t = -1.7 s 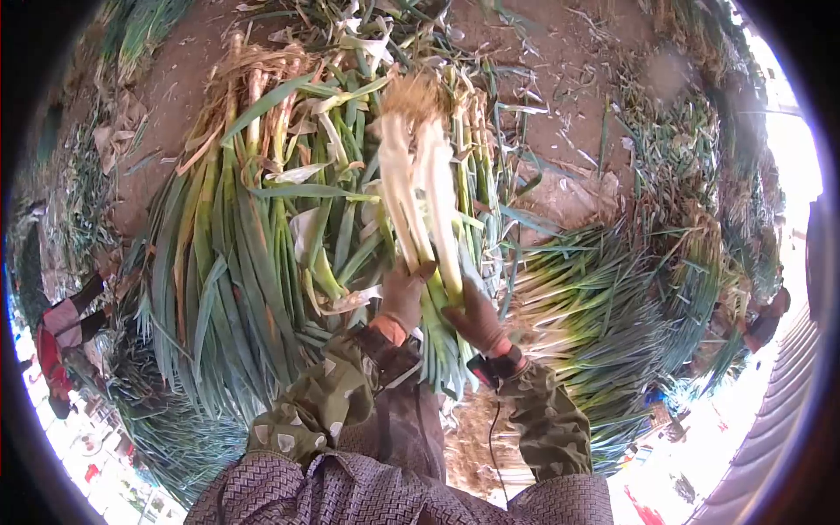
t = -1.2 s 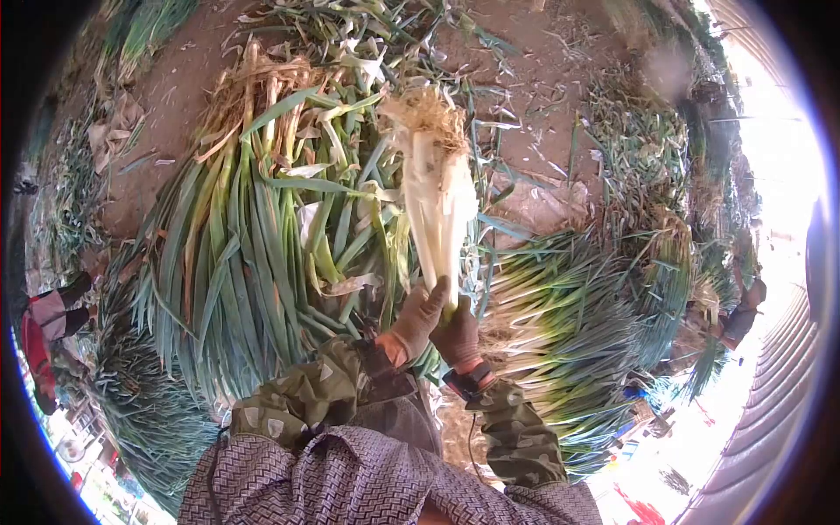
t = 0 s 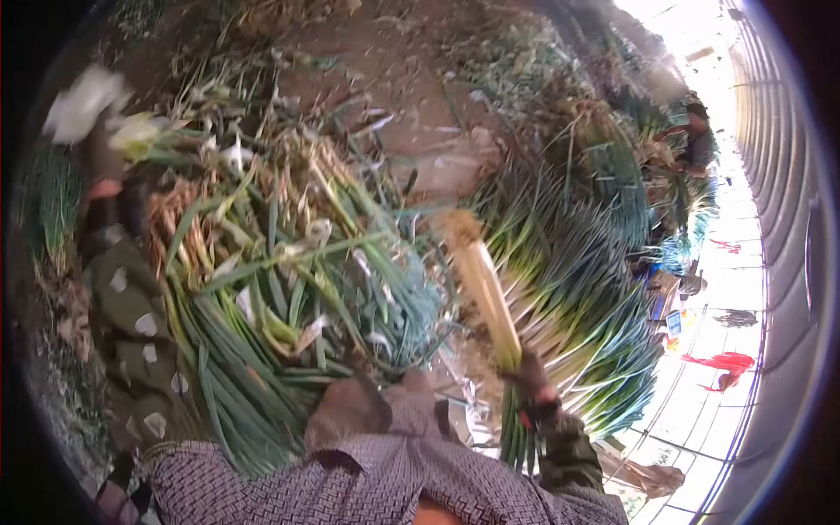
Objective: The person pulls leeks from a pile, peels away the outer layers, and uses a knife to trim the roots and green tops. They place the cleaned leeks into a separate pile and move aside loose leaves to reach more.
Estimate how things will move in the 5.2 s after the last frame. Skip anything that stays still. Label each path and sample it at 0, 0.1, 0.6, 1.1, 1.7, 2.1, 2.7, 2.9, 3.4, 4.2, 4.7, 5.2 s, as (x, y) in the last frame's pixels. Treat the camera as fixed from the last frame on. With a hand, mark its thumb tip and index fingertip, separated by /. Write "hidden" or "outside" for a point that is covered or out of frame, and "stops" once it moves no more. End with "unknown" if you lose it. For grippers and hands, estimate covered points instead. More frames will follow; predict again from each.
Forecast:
bunch of white-stemmed leeks: (501, 328) (499, 325) (476, 326) (412, 343) (397, 338) (304, 249) (323, 260) (348, 269) (576, 287) hidden hidden hidden
peeled leek skins: (105, 118) (206, 119) (220, 105) (189, 117) hidden hidden hidden hidden hidden hidden hidden hidden
handful of loose leaves and peels: hidden hidden hidden hidden hidden hidden hidden hidden hidden hidden (284, 278) (276, 253)
left hand: (234, 116)/(232, 105) (269, 166)/(269, 156) (279, 139)/(276, 114) (371, 282)/(358, 263) (315, 351)/(321, 312) (320, 324)/(316, 320) (348, 364)/(355, 354) (324, 300)/(338, 297) (576, 287)/(579, 285) (328, 339)/(306, 333) (287, 284)/(252, 253) (272, 246)/(255, 232)
right hand: (497, 377)/(502, 353) (495, 356)/(498, 335) (478, 363)/(486, 344) (433, 383)/(443, 362) (432, 342)/(424, 324) (331, 240)/(337, 214) (344, 327)/(359, 308) (384, 338)/(387, 311) (567, 366)/(587, 350) (454, 358)/(458, 348) (374, 303)/(380, 269) (317, 265)/(303, 228)

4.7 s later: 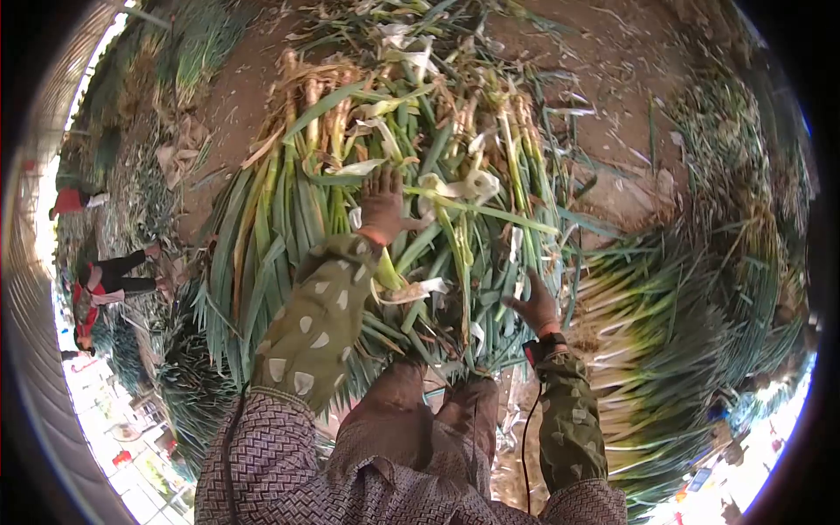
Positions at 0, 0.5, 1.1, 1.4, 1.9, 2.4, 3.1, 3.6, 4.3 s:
handful of loose leaves and peels: (420, 217) (423, 184) (422, 272) (418, 330) hidden hidden hidden hidden hidden
thin leek: hidden hidden hidden (519, 173) (519, 173) (534, 183) (535, 282) (570, 314) (593, 276)
left hand: (420, 224)/(396, 169) (423, 174)/(409, 149) (434, 290)/(434, 271) (431, 365)/(430, 367) (404, 67)/(398, 60) (505, 270)/(495, 267) (467, 153)/(460, 160) (438, 112)/(416, 92) (533, 302)/(531, 281)
right hand: (503, 301)/(531, 267) (463, 221)/(468, 173) (449, 306)/(445, 292) (449, 375)/(449, 369) (553, 131)/(562, 116) (523, 231)/(529, 229) (534, 351)/(537, 352) (560, 389)/(569, 396) (612, 303)/(625, 290)

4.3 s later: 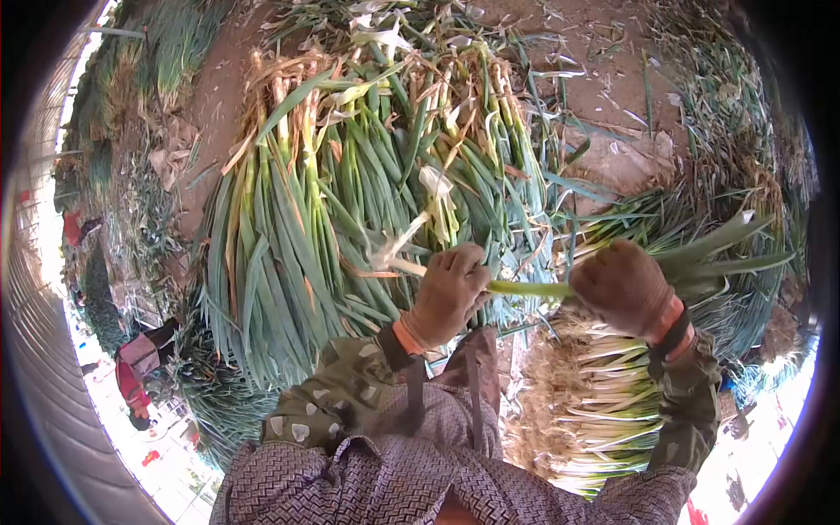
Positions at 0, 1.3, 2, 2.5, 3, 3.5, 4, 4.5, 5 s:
thin leek: (518, 287) (316, 117) (500, 250) hidden hidden hidden hidden hidden hidden
loose leaves with white peel: (440, 203) (440, 203) (440, 203) (440, 203) (440, 203) (453, 286) (434, 312) (446, 210) hidden
left hand: (493, 292)/(489, 272) (315, 102)/(333, 98) (456, 181)/(462, 183) (634, 328)/(636, 299) (453, 208)/(445, 164) (473, 308)/(481, 274) (450, 321)/(456, 302) (450, 213)/(466, 199) (465, 298)/(457, 294)
right hand: (573, 297)/(586, 284) (547, 352)/(542, 357) (516, 342)/(525, 324) (618, 431)/(624, 437) (521, 303)/(544, 281) (488, 298)/(496, 288) (447, 334)/(456, 326) (502, 222)/(501, 213) (514, 307)/(516, 309)

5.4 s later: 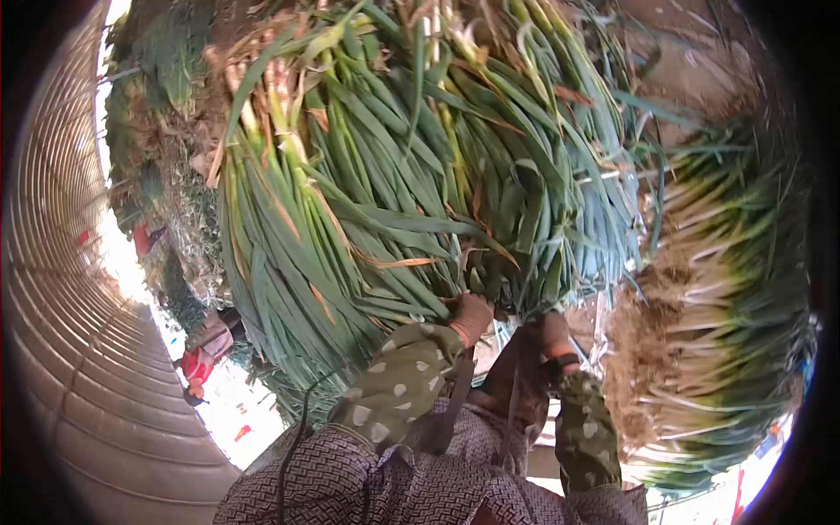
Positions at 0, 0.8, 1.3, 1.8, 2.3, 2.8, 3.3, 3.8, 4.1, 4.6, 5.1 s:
knife: hidden (473, 403) (560, 263) (419, 192) (479, 210) (499, 266) (479, 240) (441, 143) (432, 112) (443, 118) (513, 180)
pale-stemmed leeks: hidden hidden hidden hidden (447, 135) (427, 185) (415, 214) (408, 190) (409, 185) (421, 190) (444, 146)
left hand: (488, 315)/(482, 305) (439, 399)/(453, 387) (373, 265)/(370, 237) (370, 136)/(324, 126) (510, 253)/(478, 220) (483, 273)/(448, 247) (477, 273)/(445, 249) (478, 280)/(437, 243) (476, 279)/(435, 242) (476, 278)/(442, 244) (498, 207)/(467, 186)
right hand: (525, 321)/(531, 314) (475, 442)/(465, 403) (534, 331)/(544, 303) (420, 252)/(444, 242) (474, 286)/(495, 255) (489, 342)/(520, 288) (479, 297)/(500, 254) (443, 187)/(471, 159) (434, 150)/(455, 123) (445, 153)/(470, 136) (514, 234)/(523, 203)

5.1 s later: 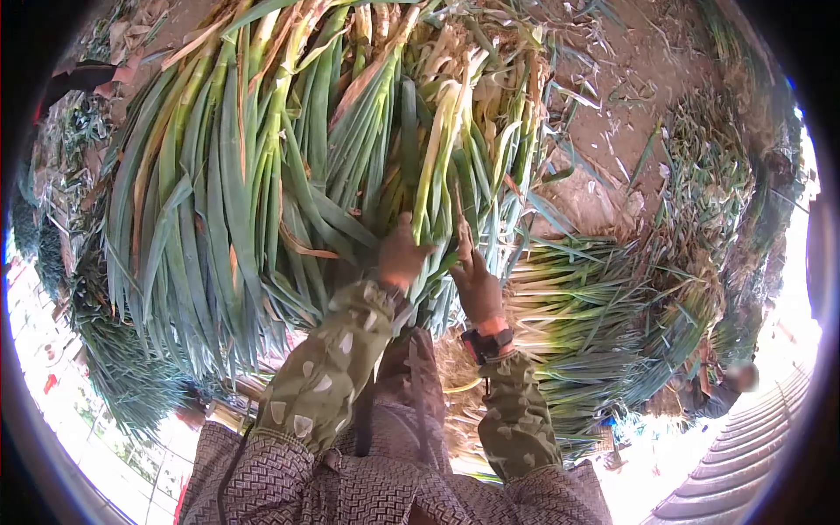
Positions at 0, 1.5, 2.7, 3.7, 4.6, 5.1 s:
knife: (463, 234) (471, 269) (492, 276) (456, 251) (450, 196) (462, 127)
pale-stemmed leeks: (430, 184) (451, 198) (460, 201) (491, 168) hidden hidden
leafy leek with dry skin: (375, 98) (375, 98) (375, 98) (416, 161) (429, 188) (438, 178)
left hand: (437, 245)/(415, 216) (452, 267)/(449, 242) (460, 280)/(445, 240) (395, 275)/(383, 241) (409, 312)/(390, 261) (410, 311)/(393, 259)
right hand: (448, 272)/(461, 252) (463, 318)/(483, 292) (483, 318)/(493, 300) (439, 313)/(467, 270) (442, 234)/(470, 212) (447, 145)/(470, 141)

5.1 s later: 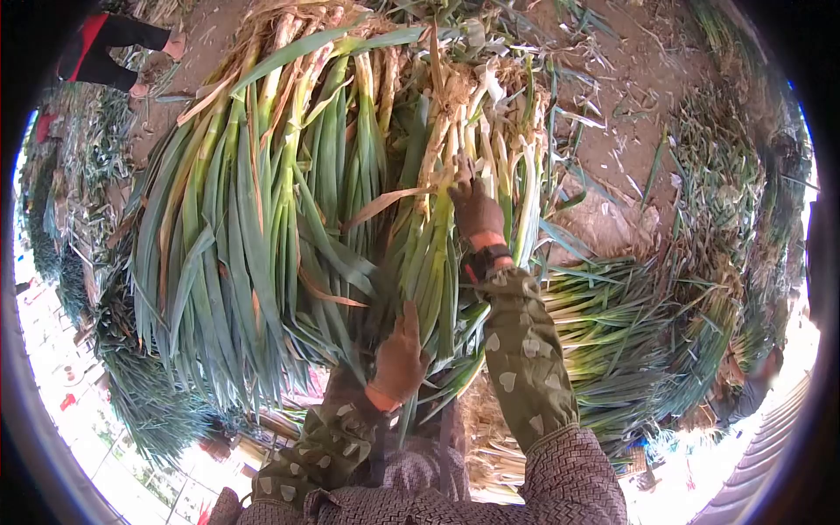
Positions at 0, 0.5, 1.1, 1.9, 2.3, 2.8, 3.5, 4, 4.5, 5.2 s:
knife: (463, 168) (469, 263) (476, 272) (441, 280) (476, 293) (443, 315) (438, 294) (433, 220) (428, 182) (461, 300)
leafy leek with dry skin: (440, 223) (434, 236) (454, 246) (462, 258) stops
thick leafy leek: hidden hidden hidden (407, 243) (403, 243) (419, 257) (414, 249) (415, 248) (419, 254) (434, 268)
left hand: (422, 349)/(404, 301) (413, 345)/(408, 319) (441, 360)/(434, 321) (418, 289)/(399, 270) (384, 283)/(386, 261) (411, 284)/(409, 272) (395, 268)/(398, 267) (391, 268)/(400, 269) (396, 278)/(410, 281) (418, 291)/(424, 291)
right hand: (451, 188)/(473, 181) (470, 313)/(486, 283) (480, 318)/(494, 293) (440, 315)/(453, 293) (467, 325)/(479, 300) (445, 367)/(463, 341) (436, 339)/(455, 315) (427, 255)/(449, 247) (426, 211)/(439, 200) (460, 342)/(477, 315)

